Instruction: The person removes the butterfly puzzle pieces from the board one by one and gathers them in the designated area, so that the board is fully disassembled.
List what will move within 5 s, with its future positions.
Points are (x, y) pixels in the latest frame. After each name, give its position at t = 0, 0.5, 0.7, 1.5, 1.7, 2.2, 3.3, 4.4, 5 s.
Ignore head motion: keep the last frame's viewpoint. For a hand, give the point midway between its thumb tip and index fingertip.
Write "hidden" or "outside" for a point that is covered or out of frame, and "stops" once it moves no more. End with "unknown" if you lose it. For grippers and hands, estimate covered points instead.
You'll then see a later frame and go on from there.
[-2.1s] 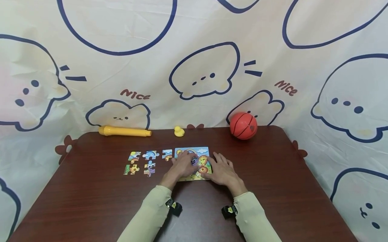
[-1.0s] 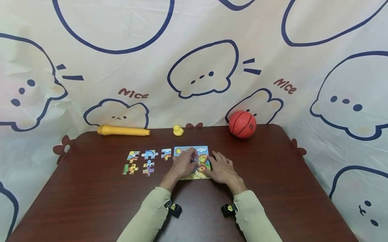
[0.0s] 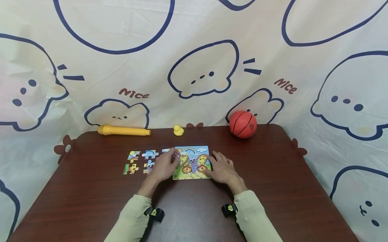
puzzle piece with yellow spotted wing: (183, 159) (171, 161) (169, 161) (167, 166) stops
green corner puzzle piece: (179, 174) (179, 174) (179, 174) (179, 174) (179, 174) (179, 174) (180, 172) (177, 172) (163, 174)
left hand: (176, 157) (163, 158) (161, 159) (159, 160) (162, 161) (177, 168) (179, 169) (171, 165) (158, 167)

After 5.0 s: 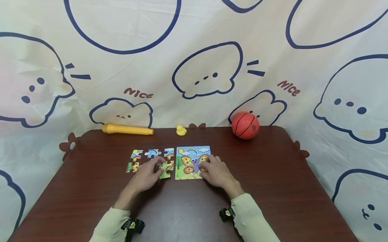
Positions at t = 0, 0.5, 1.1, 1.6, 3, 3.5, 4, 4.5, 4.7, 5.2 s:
green corner puzzle piece: (166, 173) (152, 176) (137, 181) (131, 182) (127, 183) stops
left hand: (161, 166) (147, 169) (133, 174) (126, 175) (167, 167) (181, 170) (187, 171) stops

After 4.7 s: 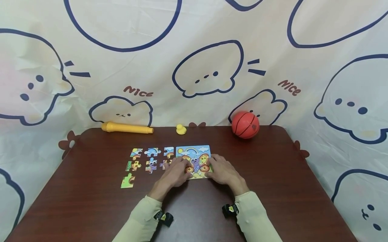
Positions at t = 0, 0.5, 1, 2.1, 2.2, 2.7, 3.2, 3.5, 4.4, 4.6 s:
puzzle piece with purple butterfly tail: (196, 172) (195, 172) (192, 171) (170, 173) (167, 174) (154, 178) (151, 179) stops
left hand: (188, 170) (188, 170) (186, 167) (162, 171) (159, 172) (146, 174) (142, 176) (142, 175) (178, 170) (188, 170)

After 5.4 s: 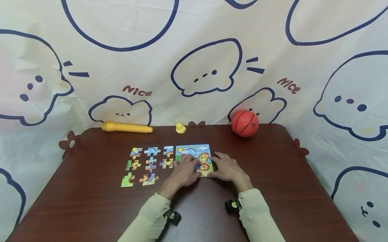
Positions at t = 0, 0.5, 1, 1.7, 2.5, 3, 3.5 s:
corner puzzle piece with orange wing: (205, 170) (205, 170) (204, 169) (197, 168) (175, 172) (169, 175) (167, 177)
left hand: (198, 168) (198, 168) (197, 166) (193, 163) (171, 166) (164, 168) (164, 169)

